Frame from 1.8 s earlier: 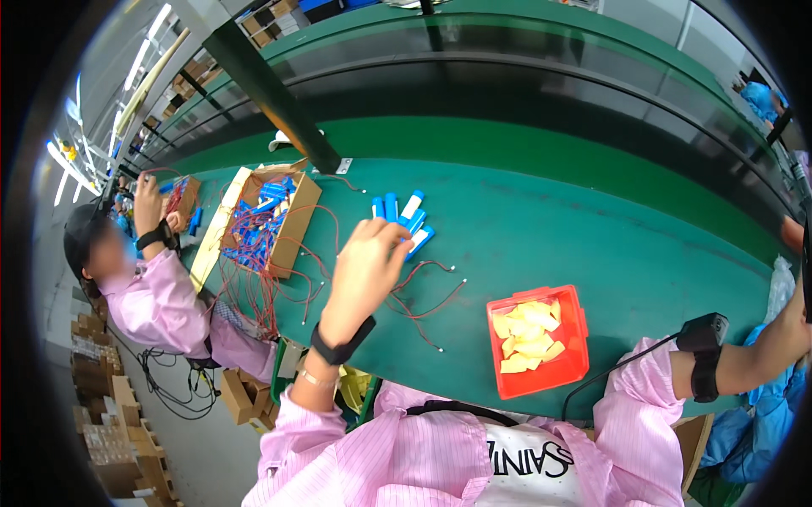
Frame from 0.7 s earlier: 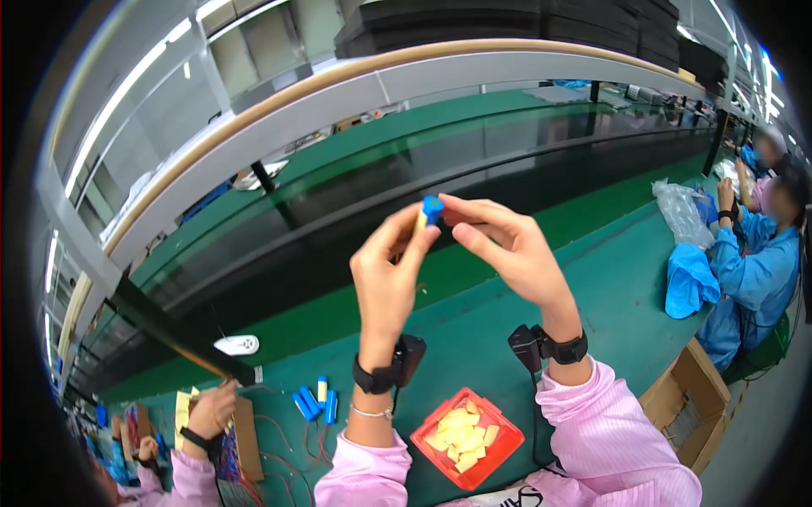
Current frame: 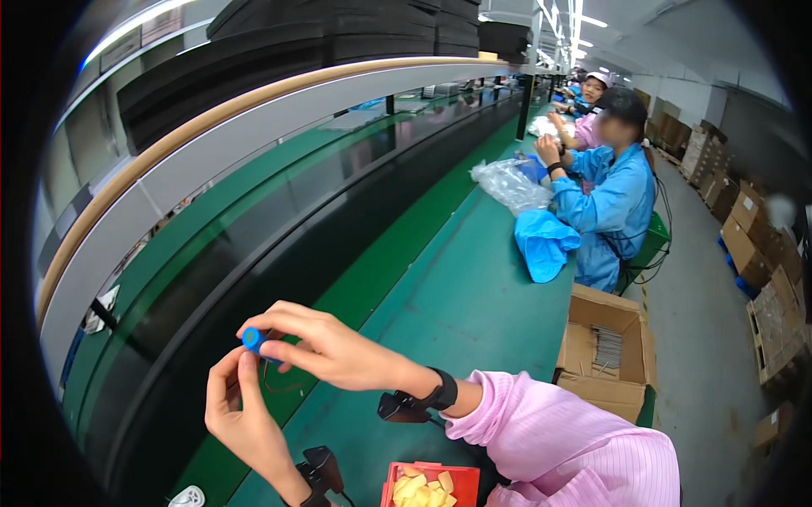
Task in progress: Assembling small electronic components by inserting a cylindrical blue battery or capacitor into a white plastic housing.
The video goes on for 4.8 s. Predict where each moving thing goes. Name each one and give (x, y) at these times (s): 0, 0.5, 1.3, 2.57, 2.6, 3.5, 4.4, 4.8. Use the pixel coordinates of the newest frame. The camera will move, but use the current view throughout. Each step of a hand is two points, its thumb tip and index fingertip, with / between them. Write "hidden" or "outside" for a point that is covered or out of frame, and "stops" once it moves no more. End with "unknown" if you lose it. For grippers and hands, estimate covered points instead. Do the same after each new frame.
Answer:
blue cylindrical battery with wires: (258, 342) (253, 347) (254, 349) (267, 349) (262, 349) (314, 250) (265, 330) (250, 364)
white plastic housing: (187, 498) (187, 498) (187, 498) (187, 498) (187, 498) (187, 498) (262, 350) (216, 378)
left hand: (243, 356)/(244, 349) (239, 361)/(240, 356) (237, 361)/(236, 354) (225, 378)/(242, 367) (226, 377)/(242, 363) (301, 447)/(295, 446) (225, 319)/(250, 317) (195, 354)/(232, 315)
right hand: (268, 350)/(247, 333) (268, 362)/(242, 332) (266, 364)/(238, 323) (273, 363)/(258, 351) (277, 355)/(262, 346) (325, 257)/(309, 246) (275, 340)/(265, 321) (267, 379)/(251, 355)

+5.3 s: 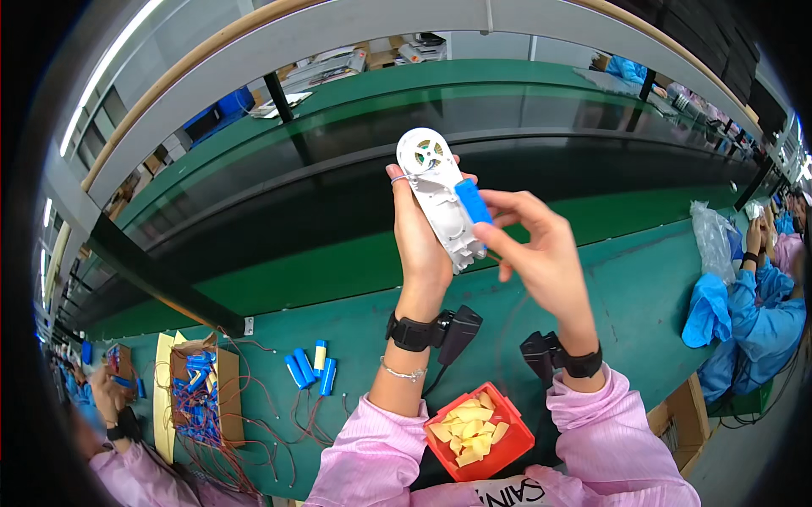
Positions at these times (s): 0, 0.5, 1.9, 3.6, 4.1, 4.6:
blue cylindrical battery with wires: (475, 205) (442, 210) (506, 201) (451, 240) stops
blue cylindrical battery with wires: (327, 376) (327, 376) (327, 376) (327, 376) (327, 376) (328, 352)
white plastic housing: (439, 196) (438, 195) (550, 183) (446, 235) stops
left hand: (386, 173)/(448, 157) (389, 179)/(450, 160) (509, 211)/(499, 186) unknown
right hand: (478, 233)/(478, 200) (455, 231)/(458, 206) (518, 184)/(535, 149) (621, 182)/(623, 171) (629, 175)/(617, 152) (595, 179)/(585, 158)

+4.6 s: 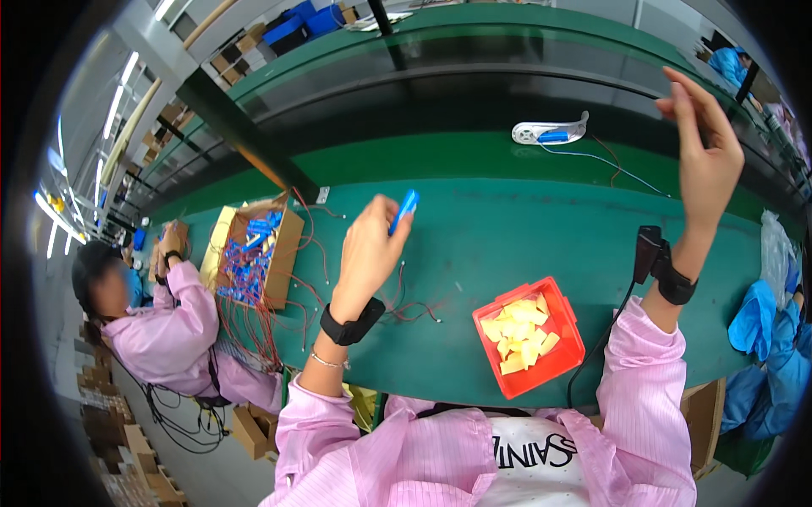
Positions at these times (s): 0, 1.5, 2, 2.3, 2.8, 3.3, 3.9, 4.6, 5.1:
blue cylindrical battery with wires: (403, 213) (565, 101) (568, 103) (571, 104) (568, 104) (576, 106) (564, 104) (556, 104) (552, 102)
left hand: (409, 216)/(394, 214) (545, 108)/(542, 106) (547, 106)/(545, 104) (545, 111)/(544, 104) (546, 112)/(546, 104) (555, 114)/(555, 105) (541, 112)/(543, 106) (537, 115)/(531, 111) (536, 110)/(530, 108)
right hand: (678, 92)/(669, 75) (563, 119)/(564, 104) (565, 128)/(568, 104) (565, 130)/(569, 105) (564, 131)/(568, 106) (574, 134)/(575, 106) (564, 133)/(563, 103) (556, 128)/(556, 98) (556, 127)/(554, 96)

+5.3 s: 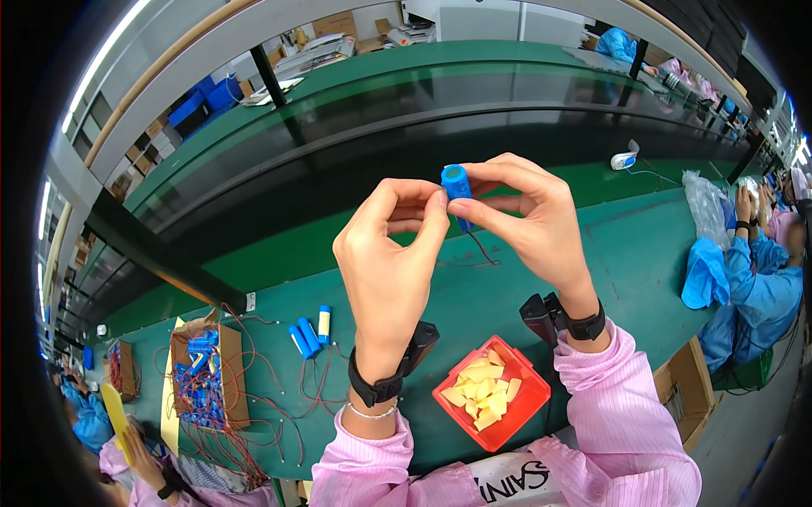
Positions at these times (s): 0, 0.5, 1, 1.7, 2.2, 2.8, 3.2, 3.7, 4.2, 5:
blue cylindrical battery with wires: (458, 196) (463, 204) (460, 201) (456, 207) (443, 230) (436, 329) (425, 335) (424, 267) (416, 198) (420, 207)
left hand: (441, 198)/(434, 196) (441, 196)/(437, 198) (440, 200)/(435, 202) (446, 207)/(438, 207) (404, 191)/(408, 192) (354, 184)/(360, 184) (336, 194)/(344, 203) (361, 200)/(364, 205) (384, 183)/(393, 172) (401, 205)/(403, 191)
right hand: (462, 207)/(456, 171) (468, 207)/(455, 174) (470, 197)/(456, 169) (474, 189)/(451, 178) (461, 195)/(438, 189) (458, 323)/(433, 309) (450, 333)/(432, 321) (444, 277)/(437, 259) (431, 227)/(430, 203) (433, 228)/(436, 219)

